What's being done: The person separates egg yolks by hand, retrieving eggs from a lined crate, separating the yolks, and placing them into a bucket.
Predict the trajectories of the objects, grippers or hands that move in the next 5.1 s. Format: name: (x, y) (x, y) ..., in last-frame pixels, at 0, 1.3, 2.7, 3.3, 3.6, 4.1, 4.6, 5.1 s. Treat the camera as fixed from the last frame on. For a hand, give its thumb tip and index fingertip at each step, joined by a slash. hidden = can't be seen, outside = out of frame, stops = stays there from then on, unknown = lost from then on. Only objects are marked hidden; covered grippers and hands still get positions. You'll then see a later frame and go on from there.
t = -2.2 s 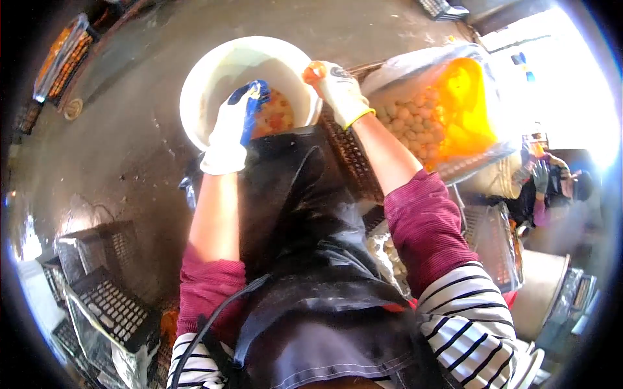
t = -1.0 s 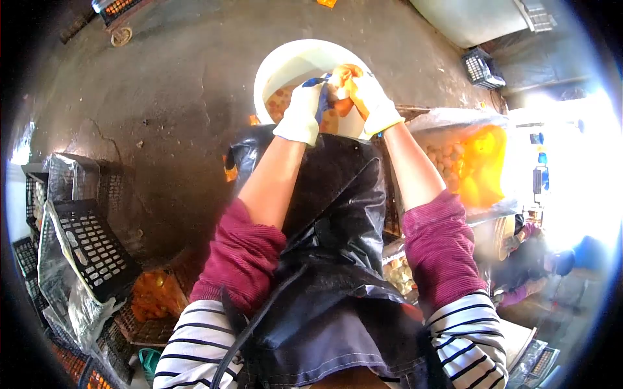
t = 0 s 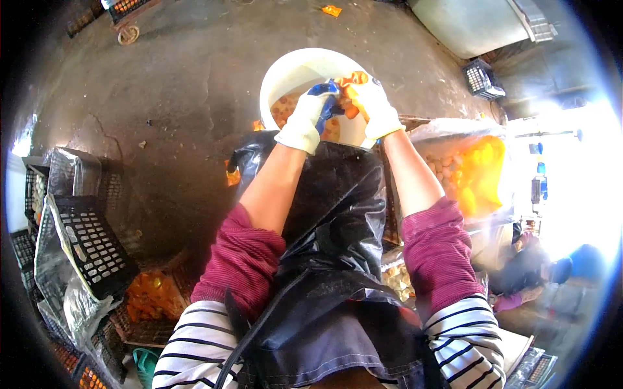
egg: hidden hidden (386, 115) (345, 105) (342, 104) (339, 104) (358, 84) (368, 69)
left hand: (333, 84)/(339, 84) (336, 103)/(337, 103) (345, 110)/(345, 105) (345, 106)/(343, 98) (337, 104)/(335, 95) (346, 118)/(336, 102) (329, 82)/(341, 88) (330, 86)/(337, 84)
right hand: (343, 88)/(341, 86) (425, 201)/(424, 199) (381, 116)/(385, 104) (338, 124)/(339, 108) (335, 122)/(342, 104) (337, 105)/(335, 102) (363, 86)/(361, 75) (370, 69)/(368, 58)

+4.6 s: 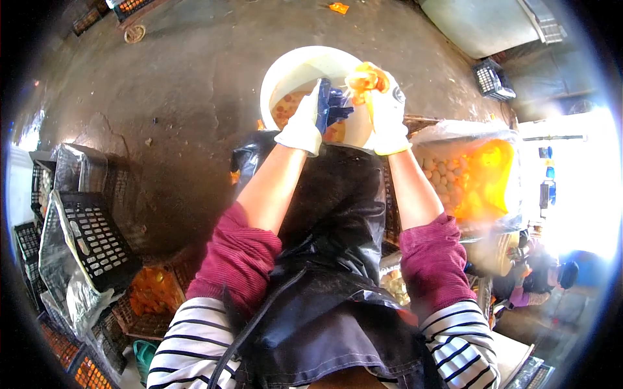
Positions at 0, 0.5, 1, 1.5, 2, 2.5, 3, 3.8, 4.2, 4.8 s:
egg: (358, 83) (368, 67) (340, 83) hidden hidden hidden hidden hidden hidden hidden
egg: hidden hidden hidden hidden hidden hidden (424, 159) (340, 97) stops
left hand: (328, 81)/(341, 87) (329, 85)/(337, 83) (335, 84)/(341, 87) (320, 86)/(324, 86) (321, 84)/(326, 84) (336, 87)/(336, 85) (332, 83)/(334, 81) (338, 100)/(338, 88) (340, 100)/(343, 97) (331, 89)/(340, 93)
right hand: (363, 86)/(362, 74) (369, 67)/(367, 57) (348, 89)/(347, 80) (453, 214)/(446, 207) (435, 227)/(435, 223) (420, 211)/(423, 203) (428, 165)/(427, 158) (342, 103)/(342, 91) stops

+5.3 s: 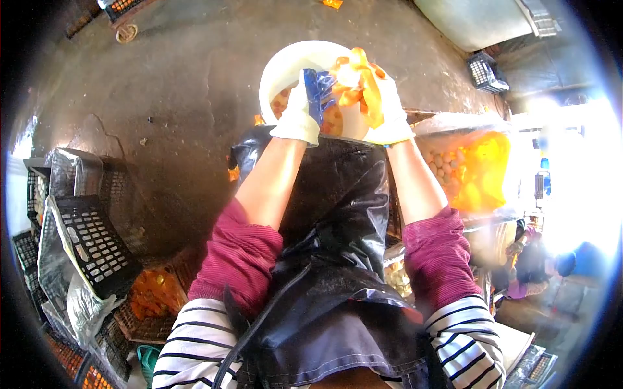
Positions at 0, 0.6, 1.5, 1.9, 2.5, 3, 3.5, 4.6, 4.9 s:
egg: (348, 77) (397, 67) hidden hidden hidden hidden hidden hidden hidden
egg: hidden hidden hidden hidden (387, 103) (364, 96) (347, 86) hidden hidden
left hand: (310, 70)/(325, 73) (307, 68)/(325, 73) (331, 86)/(337, 92) (336, 91)/(345, 96) (342, 91)/(347, 95) stops
right hand: (358, 73)/(349, 66) (413, 56)/(388, 59) (421, 209)/(422, 206) (422, 205)/(421, 198) (389, 100)/(387, 103) (364, 88)/(360, 89) (352, 79)/(347, 74) (420, 220)/(420, 217) (421, 215)/(419, 213)

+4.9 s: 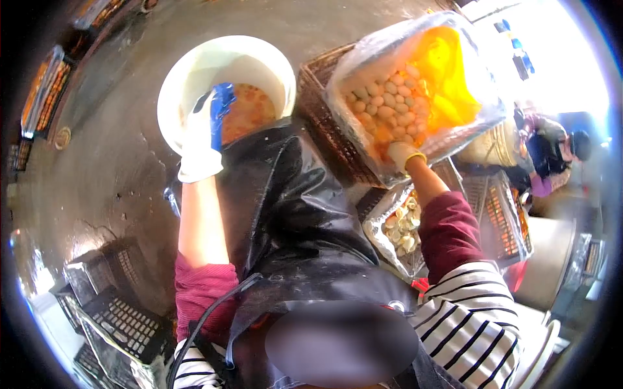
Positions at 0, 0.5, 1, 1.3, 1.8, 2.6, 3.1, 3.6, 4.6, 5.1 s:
egg: hidden (280, 68) (290, 67) (249, 73) (236, 76) (196, 88) (252, 84) (252, 74) hidden hidden
left hand: (216, 93)/(224, 88) (214, 95)/(223, 89) (207, 100)/(214, 90) (209, 101)/(213, 91) (212, 101)/(215, 90) (203, 99)/(208, 90) (170, 101)/(180, 87) (171, 99)/(185, 90) (189, 89)/(196, 81) (214, 87)/(223, 83)
right hand: (397, 154)/(394, 152) (279, 61)/(280, 66) (282, 63)/(286, 71) (244, 62)/(245, 70) (232, 64)/(232, 64) (197, 72)/(194, 73) (246, 77)/(258, 78) (253, 64)/(255, 67) (389, 128)/(384, 116) (367, 115)/(365, 102)

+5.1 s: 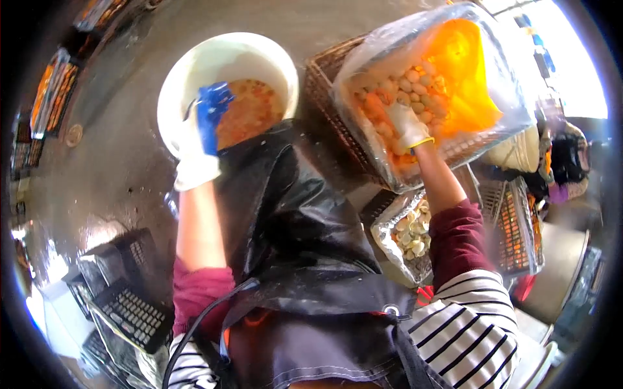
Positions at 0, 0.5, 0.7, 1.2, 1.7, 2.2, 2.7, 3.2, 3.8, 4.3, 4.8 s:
egg: hidden (275, 69) (217, 101) (216, 99) (199, 115) (222, 93) (230, 84) (267, 78) hidden hidden hidden
left hand: (206, 94)/(218, 88) (219, 100)/(219, 87) (221, 103)/(226, 83) (214, 108)/(208, 95) (189, 106)/(202, 98) (182, 95)/(207, 87) (159, 107)/(185, 89) (162, 108)/(183, 97) (193, 96)/(208, 86) (220, 85)/(235, 84) (174, 74)/(195, 60)
right hand: (378, 116)/(375, 102) (262, 78)/(263, 65) (210, 96)/(208, 86) (218, 95)/(218, 88) (195, 112)/(191, 100) (225, 83)/(223, 76) (220, 70)/(225, 75) (266, 77)/(272, 77) (430, 164)/(432, 160) (378, 101)/(379, 95) (327, 93)/(322, 84)

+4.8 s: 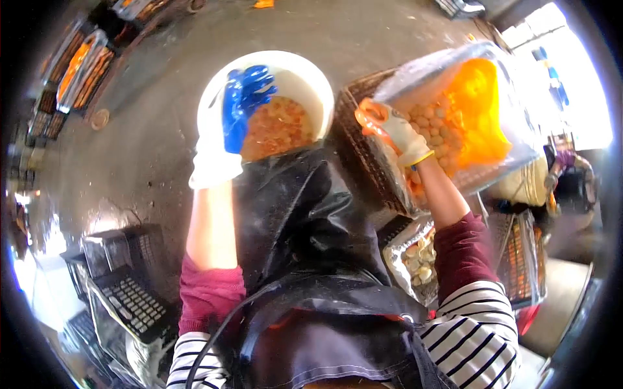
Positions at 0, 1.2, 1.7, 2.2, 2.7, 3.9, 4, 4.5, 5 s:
egg: (373, 114) (260, 103) (265, 102) (246, 109) (247, 101) hidden hidden hidden hidden
pale greenish egg: hidden hidden hidden hidden hidden hidden hidden (404, 138) (323, 101)
left hand: (235, 78)/(253, 70) (255, 107)/(262, 103) (253, 105)/(260, 93) (222, 101)/(229, 88) (229, 90)/(254, 83) (239, 99)/(252, 91) (242, 101)/(252, 93) (243, 99)/(256, 93) (240, 102)/(256, 102)
right hand: (360, 118)/(356, 109) (257, 98)/(255, 85) (265, 81)/(264, 74) (252, 103)/(250, 91) (243, 102)/(242, 92) (426, 166)/(429, 159) (396, 141)/(399, 132) (399, 134)/(393, 132) (319, 97)/(317, 86)

